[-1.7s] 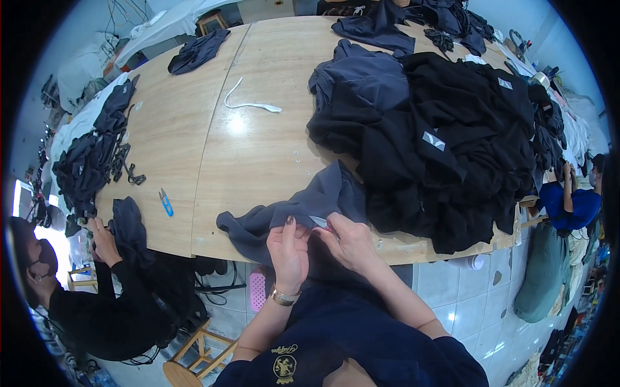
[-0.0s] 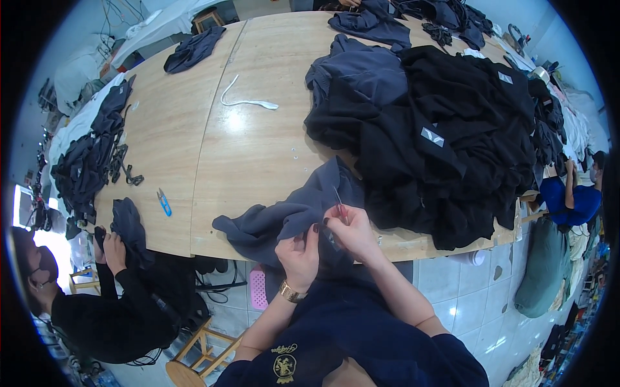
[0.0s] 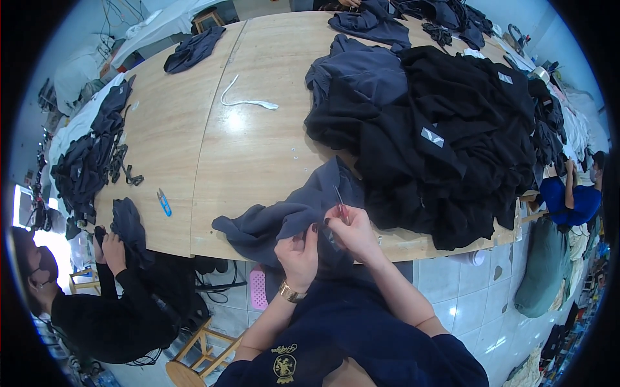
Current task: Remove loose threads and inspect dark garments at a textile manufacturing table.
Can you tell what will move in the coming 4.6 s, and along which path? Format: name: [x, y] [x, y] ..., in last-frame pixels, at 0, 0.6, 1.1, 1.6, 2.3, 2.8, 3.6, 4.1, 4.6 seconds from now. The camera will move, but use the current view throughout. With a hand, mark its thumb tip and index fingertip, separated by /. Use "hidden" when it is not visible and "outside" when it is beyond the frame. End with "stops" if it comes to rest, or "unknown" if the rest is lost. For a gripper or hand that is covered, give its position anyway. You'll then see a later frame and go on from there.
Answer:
grey-blue shorts: [298, 215] [296, 214] [296, 213] [296, 212] [299, 213] [308, 229] stops
red thread snips: [341, 208] [326, 219] [324, 221] [322, 222] [336, 210] [350, 190] [335, 206] [329, 200] [337, 209]
left hand: [315, 230]/[310, 218] [300, 219]/[300, 208] [303, 224]/[300, 213] [298, 220]/[297, 211] [299, 227]/[305, 217] [301, 222]/[302, 207] [296, 205]/[301, 206] [307, 214]/[313, 211] [306, 199]/[310, 200]
right hand: [326, 220]/[325, 221] [322, 225]/[329, 222] [320, 227]/[331, 224] [318, 229]/[332, 228] [322, 214]/[330, 204] [332, 211]/[343, 205] [316, 212]/[324, 197] [318, 204]/[329, 203] [332, 218]/[346, 212]

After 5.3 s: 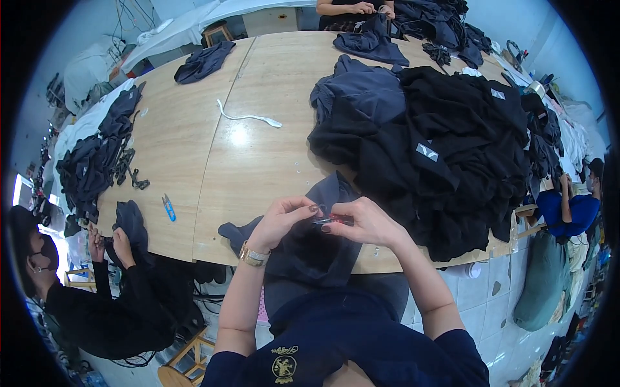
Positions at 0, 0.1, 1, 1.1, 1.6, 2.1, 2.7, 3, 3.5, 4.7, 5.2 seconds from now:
red thread snips: [331, 220] [331, 220] [350, 195] [350, 195] [346, 192] [341, 206] [331, 220] [330, 225] [341, 206] [332, 210] [328, 211]
left hand: [313, 209]/[319, 213] [314, 209]/[319, 214] [313, 216]/[318, 213] [305, 211]/[312, 211] [304, 208]/[303, 204] [304, 208]/[300, 201] [306, 206]/[303, 198] [312, 210]/[309, 199] [307, 207]/[307, 194] [304, 208]/[311, 190] [305, 206]/[312, 188]
right hand: [325, 229]/[338, 223] [325, 230]/[338, 225] [339, 206]/[340, 213] [338, 206]/[341, 213] [331, 197]/[328, 199] [327, 209]/[322, 208] [329, 230]/[344, 224] [329, 235]/[342, 228] [333, 217]/[344, 215] [333, 220]/[352, 214] [331, 219]/[350, 211]

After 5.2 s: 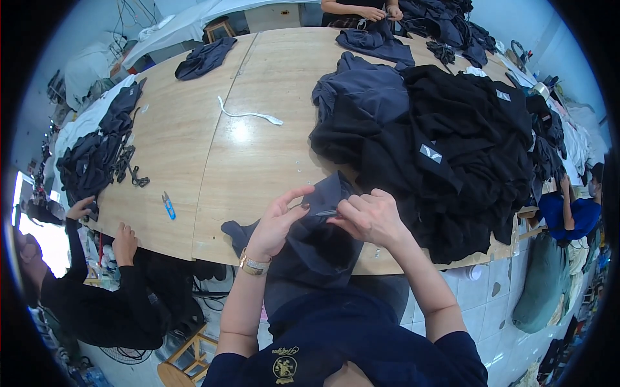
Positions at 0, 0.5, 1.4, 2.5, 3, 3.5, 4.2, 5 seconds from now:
grey-blue shorts: [310, 236] [308, 236] [308, 227] [304, 229] [299, 227] [299, 227] [301, 225] [280, 183]
red thread snips: [329, 213] [349, 196] [395, 201] [371, 231] [333, 241] [329, 241] [369, 208] [360, 126]
left hand: [306, 207]/[313, 189] [292, 203]/[292, 179] [317, 235]/[320, 231] [309, 239]/[310, 235] [311, 240]/[307, 229] [312, 242]/[307, 231] [270, 209]/[239, 190] [207, 133]/[205, 129]
right hand: [332, 221]/[351, 213] [348, 211]/[353, 200] [370, 218]/[384, 217] [355, 238]/[369, 244] [328, 250]/[345, 245] [324, 250]/[341, 245] [359, 219]/[370, 213] [348, 145]/[356, 136]

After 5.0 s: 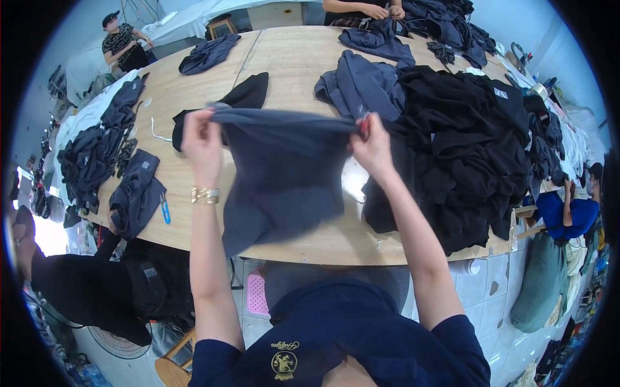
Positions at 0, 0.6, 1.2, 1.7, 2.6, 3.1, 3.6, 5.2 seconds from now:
grey-blue shorts: [283, 174] [291, 199] [287, 195] [276, 204] [193, 61] [202, 100] stops
red thread snips: [363, 120] [354, 258] [360, 156] [339, 227] [392, 218] [366, 225] [356, 209] [345, 212]
black shorts: [237, 99] [237, 99] [237, 99] [237, 99] [237, 99] [224, 121] [287, 183] [287, 183]
left hand: [214, 122]/[212, 118] [222, 245]/[219, 240] [328, 269]/[329, 235] [311, 250]/[312, 240] [210, 94]/[195, 72] [246, 158]/[238, 150] [300, 231]/[298, 231] [289, 213]/[301, 210]
right hand: [351, 138]/[359, 130] [352, 264]/[357, 255] [352, 170]/[361, 160] [327, 233]/[333, 223] [371, 229]/[384, 224] [351, 238]/[360, 234] [339, 220]/[348, 218] [328, 229]/[338, 225]

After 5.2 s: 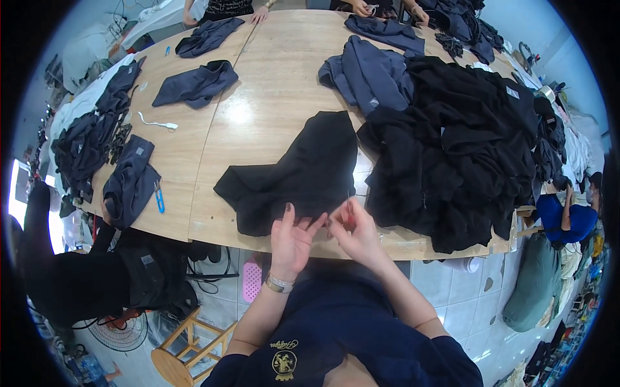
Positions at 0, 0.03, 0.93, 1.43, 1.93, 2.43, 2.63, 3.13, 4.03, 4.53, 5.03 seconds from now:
red thread snips: [349, 205] [349, 203] [351, 196] [348, 192] [351, 193] [353, 193] [351, 192] [348, 194] [325, 180] hidden hidden
black shorts: [295, 181] [295, 181] [299, 177] [300, 177] [300, 176] [301, 176] [301, 176] [303, 175] [353, 160] [370, 162] [369, 153]
left hand: [289, 204]/[302, 202] [293, 206]/[304, 202] [312, 214]/[306, 207] [317, 216]/[310, 212] [314, 215]/[306, 212] [310, 213]/[302, 207] [310, 214]/[303, 208] [308, 213]/[302, 208] [307, 210]/[298, 200] [311, 231]/[306, 212] [300, 244]/[297, 226]
right hand: [330, 222]/[341, 219] [327, 219]/[338, 215] [326, 210]/[340, 204] [327, 210]/[339, 203] [325, 210]/[339, 203] [326, 210]/[342, 202] [326, 208]/[340, 202] [324, 209]/[340, 202] [308, 193]/[319, 182] [322, 194]/[322, 197] [334, 209]/[338, 206]

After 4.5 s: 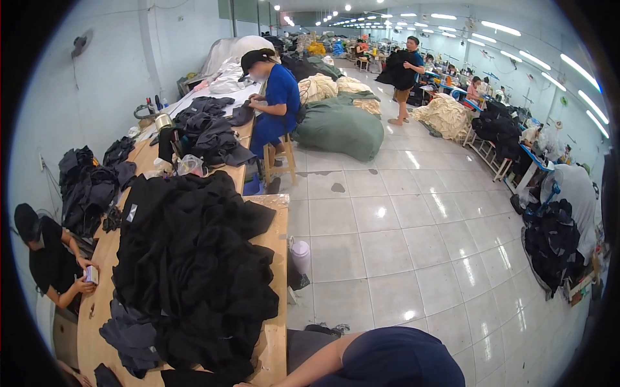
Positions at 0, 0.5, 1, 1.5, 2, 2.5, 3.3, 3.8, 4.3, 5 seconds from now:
right hand: outside outside [269, 377]/[267, 368] [271, 381]/[267, 371] [273, 382]/[269, 371] [271, 381]/[269, 371] [274, 382]/[269, 371] [274, 382]/[269, 371] [272, 379]/[268, 369] [274, 376]/[267, 369]

